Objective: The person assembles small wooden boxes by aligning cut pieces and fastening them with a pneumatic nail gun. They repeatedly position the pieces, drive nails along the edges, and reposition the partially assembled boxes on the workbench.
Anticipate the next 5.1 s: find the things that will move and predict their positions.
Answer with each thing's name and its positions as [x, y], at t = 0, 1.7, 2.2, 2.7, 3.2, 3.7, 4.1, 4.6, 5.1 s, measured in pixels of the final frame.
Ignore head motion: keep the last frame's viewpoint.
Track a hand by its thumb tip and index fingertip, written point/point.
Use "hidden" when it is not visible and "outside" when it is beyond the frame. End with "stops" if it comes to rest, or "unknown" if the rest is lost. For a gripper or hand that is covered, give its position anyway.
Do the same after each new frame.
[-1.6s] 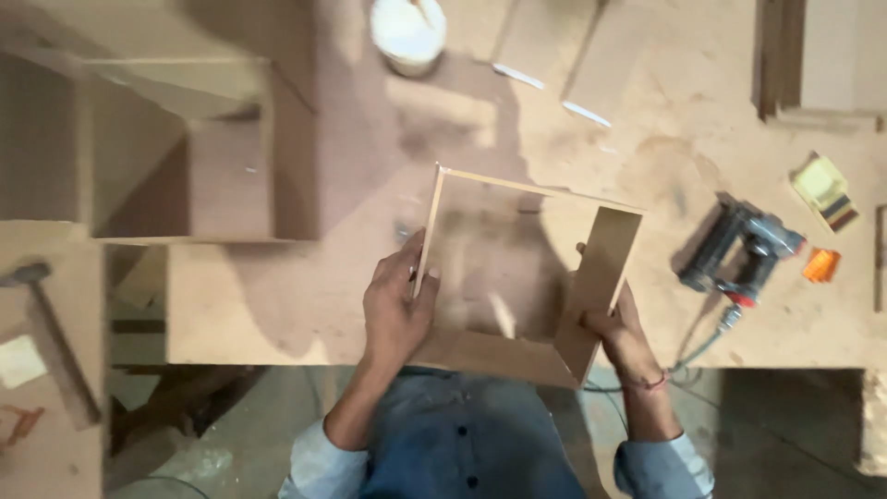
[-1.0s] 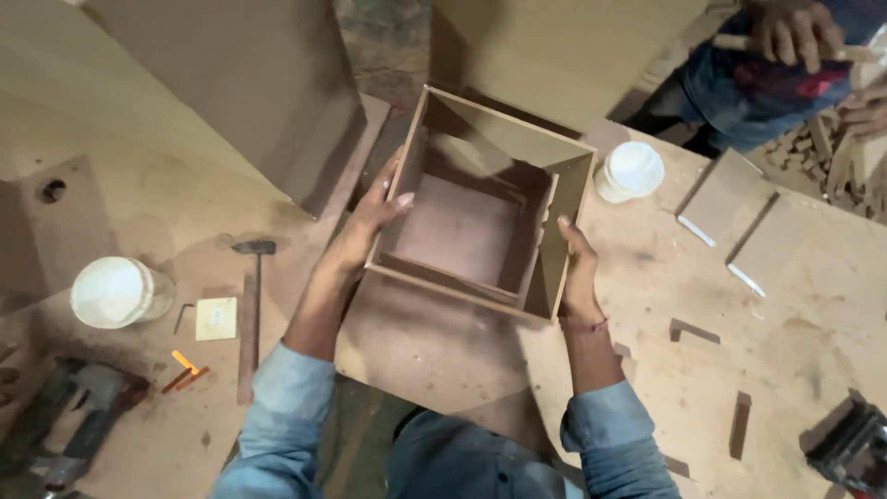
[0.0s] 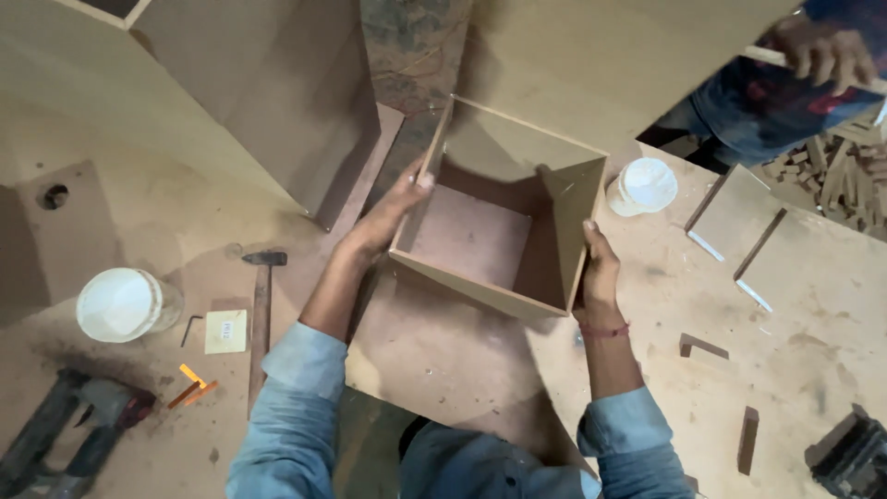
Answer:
open square wooden box frame: [499, 211] hidden [594, 199] stops
plain wooden side panel: hidden outside outside [615, 440] [618, 420] [631, 414] [596, 414] [555, 405] [606, 415]
plain wooden side panel: hidden outside outside [666, 481] [666, 497] [652, 488] stops
wooden panel with glued ends: [782, 261] [782, 261] [782, 261] [782, 261] [782, 261] [782, 261] [837, 350] [868, 373] outside
right hand: [589, 228]/[568, 216] outside outside outside/[680, 494] outside [798, 357]/[831, 371] [776, 330]/[848, 349] [803, 362]/[868, 369] [837, 432]/[852, 429]

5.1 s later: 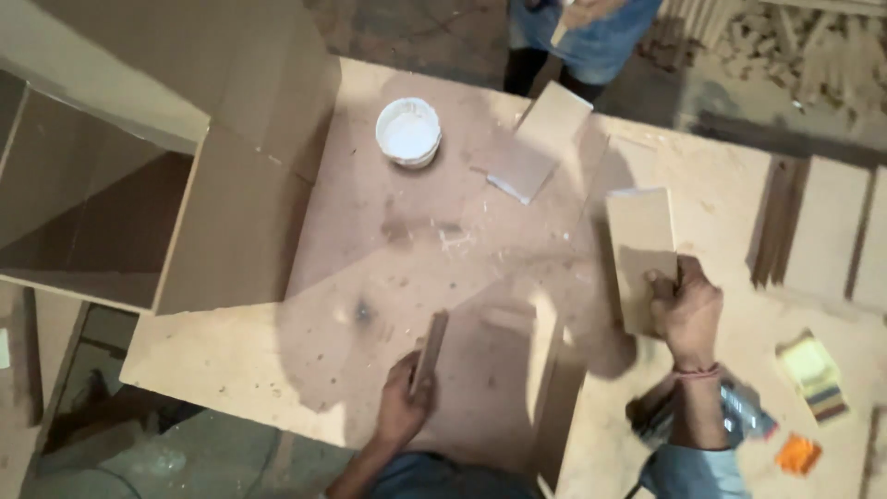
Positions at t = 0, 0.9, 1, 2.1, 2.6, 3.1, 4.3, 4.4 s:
plain wooden side panel: [427, 367] [418, 389] [419, 389] [416, 395] [419, 399] [417, 398] [413, 384] [413, 384]
plain wooden side panel: [557, 409] [557, 409] [557, 409] [545, 426] [547, 428] stops
wooden panel with glued ends: [643, 261] [505, 339] [506, 339] [507, 336] [506, 335] stops
wooden panel with glued ends: hidden [620, 214] [620, 214] [620, 214] [620, 214] [620, 214] [620, 238] [644, 290]
left hand: [430, 379]/[416, 351] [433, 362]/[437, 311] [433, 362]/[436, 311] [426, 368]/[436, 314] [426, 371]/[437, 315] [426, 363]/[435, 312] [365, 339]/[346, 310] [370, 333]/[358, 304]
right hand: [652, 276]/[666, 264] [522, 360]/[509, 337] [521, 359]/[507, 336] [561, 418]/[578, 378] [560, 419]/[577, 368] [556, 417]/[572, 364] [591, 255]/[632, 247] [638, 307]/[645, 288]

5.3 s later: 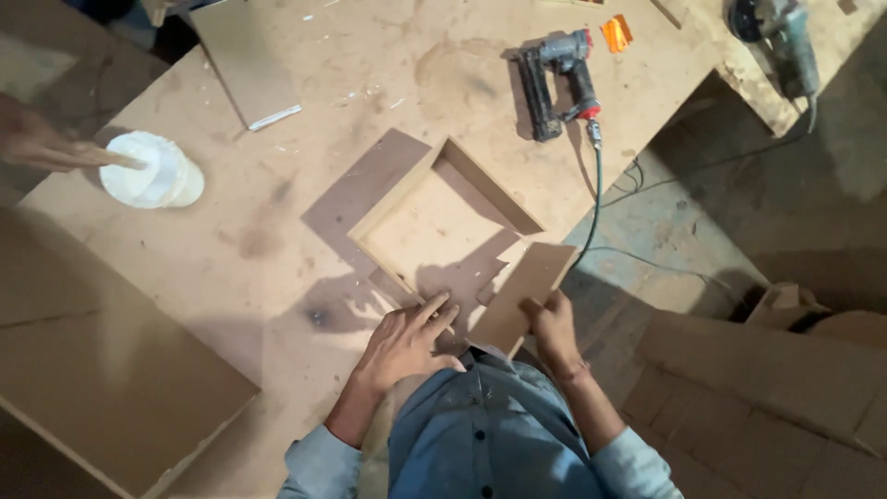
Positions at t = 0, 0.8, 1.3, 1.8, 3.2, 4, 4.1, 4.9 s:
plain wooden side panel: [399, 277] [408, 275] [409, 276] [459, 274] [448, 286] stops
plain wooden side panel: [488, 190] [488, 190] [488, 190] [537, 202] [546, 204] stops
wooden panel with glued ends: [402, 191] [402, 191] [402, 191] [438, 200] [458, 204] stops
wooden panel with glued ends: [523, 298] [502, 276] [504, 276] [555, 285] [535, 300] stops
grey and red pneumatic nail gun: [557, 83] [557, 83] [557, 83] [557, 83] [603, 142] [607, 248] [607, 249] [619, 245]
left hand: [461, 367]/[451, 307] [465, 349]/[452, 313] [463, 335]/[454, 314] [574, 296]/[556, 261] [589, 259]/[567, 224] [589, 255]/[564, 220] [588, 255]/[563, 220] [568, 247]/[543, 216]
right hand: [525, 300]/[523, 296] [498, 282]/[499, 291] [489, 277]/[495, 289] [599, 251]/[595, 240] [636, 150]/[629, 136] [639, 242]/[630, 240] [639, 243]/[630, 242] [662, 242]/[644, 236]

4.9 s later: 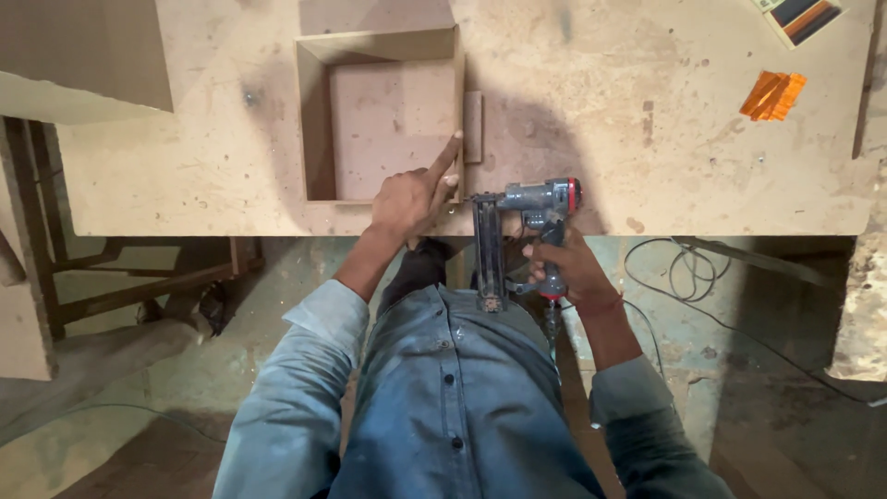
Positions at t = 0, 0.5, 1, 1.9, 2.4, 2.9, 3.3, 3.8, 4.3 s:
grey and red pneumatic nail gun: [525, 233] [524, 235] [496, 254] [488, 260] [487, 260] [479, 265] [536, 176] [537, 123] [546, 42]
left hand: [453, 185]/[455, 135] [450, 181]/[452, 134] [453, 247]/[450, 245] [457, 252]/[453, 250] [454, 257]/[451, 255] [445, 256]/[448, 259] [400, 194]/[405, 182] [468, 55]/[427, 20] [462, 34]/[439, 43]
right hand: [534, 252]/[528, 234] [534, 246]/[526, 231] [478, 305]/[490, 251] [474, 313]/[483, 260] [473, 322]/[480, 258] [503, 302]/[501, 246] [537, 206]/[565, 172] [536, 154]/[564, 124] [548, 73]/[547, 78]

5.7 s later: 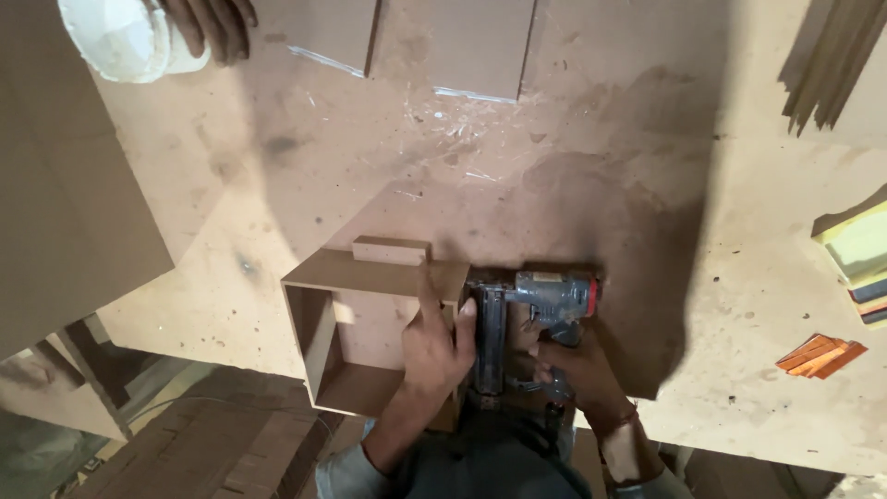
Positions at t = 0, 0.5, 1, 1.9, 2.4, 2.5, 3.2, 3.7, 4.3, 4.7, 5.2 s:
plain wooden side panel: [309, 337] [309, 337] [309, 337] [309, 337] [309, 337] [309, 337] [309, 337] [309, 337] [312, 348] [333, 337] [325, 337]
plain wooden side panel: [460, 347] [460, 347] [460, 347] [460, 347] [460, 347] [460, 347] [460, 347] [460, 347] [466, 364] [461, 364] [442, 353]
wooden panel with glued ends: [377, 274] [377, 274] [377, 274] [377, 274] [377, 274] [377, 274] [377, 274] [377, 274] [388, 273] [402, 268] [384, 267]
wooden panel with glued ends: [371, 391] [371, 391] [371, 391] [371, 391] [371, 391] [371, 391] [371, 391] [371, 391] [396, 408] [408, 404] [400, 402]
grey and red pneumatic nail gun: [532, 326] [533, 340] [557, 316] [502, 222] [523, 230] [523, 229] [526, 243] [562, 278] [574, 351] [598, 352] [463, 187]
left hand: [463, 305]/[423, 271] [458, 309]/[422, 269] [465, 313]/[417, 275] [484, 316]/[405, 278] [484, 318]/[404, 280] [483, 318]/[404, 279] [485, 318]/[412, 277] [455, 332]/[387, 295] [299, 318]/[299, 276] [304, 285]/[310, 260] [283, 282]/[289, 259]
right hand: [537, 349]/[532, 333] [533, 363]/[536, 343] [559, 343]/[559, 323] [513, 214]/[528, 211] [533, 226]/[526, 194] [531, 231]/[526, 194] [551, 245]/[554, 235] [570, 299]/[582, 281] [562, 376]/[596, 357] [586, 368]/[616, 364] [465, 211]/[496, 195]

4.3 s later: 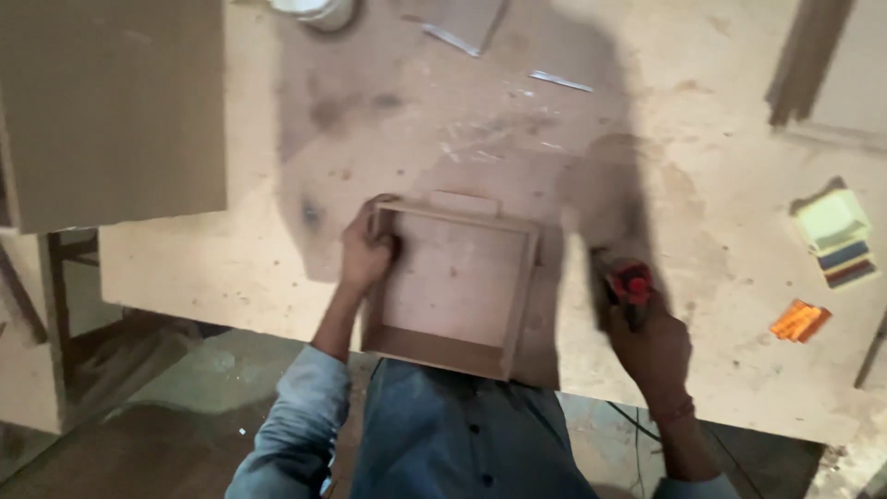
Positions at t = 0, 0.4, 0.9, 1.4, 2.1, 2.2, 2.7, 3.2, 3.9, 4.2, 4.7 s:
plain wooden side panel: [376, 277] [391, 272] [390, 266] [411, 261] [415, 266] [415, 264] [363, 286] stops
plain wooden side panel: [521, 302] [516, 295] [509, 272] [537, 260] [548, 266] [544, 265] [510, 296] stops
wooden panel with glued ends: [457, 216] [474, 210] [467, 199] [486, 199] [496, 206] [494, 206] [474, 226] stops
wooden panel with glued ends: [438, 352] [445, 348] [439, 334] hidden hidden hidden hidden hidden [434, 358] stops
grey and red pneumatic nail gun: [621, 288] [643, 287] [565, 128] [458, 138] [454, 134] [458, 136] [441, 126] [440, 129] [339, 187] [304, 244] [301, 236]
left hand: [379, 239]/[392, 197] [391, 208]/[395, 191] [382, 197]/[382, 183] [391, 191]/[389, 181] [396, 194]/[369, 168] [391, 190]/[347, 166] [357, 180]/[345, 166] [353, 181]/[342, 165] [303, 220]/[273, 182] [276, 231]/[263, 186] [277, 203]/[288, 184]
right hand: [611, 308]/[638, 294] [634, 299]/[657, 297] [575, 139]/[596, 133] [467, 132]/[468, 126] [467, 127]/[465, 130] [473, 127]/[475, 133] [460, 112]/[454, 119] [460, 114]/[459, 122] [302, 233]/[332, 176] [251, 266]/[292, 219] [259, 249]/[313, 230]

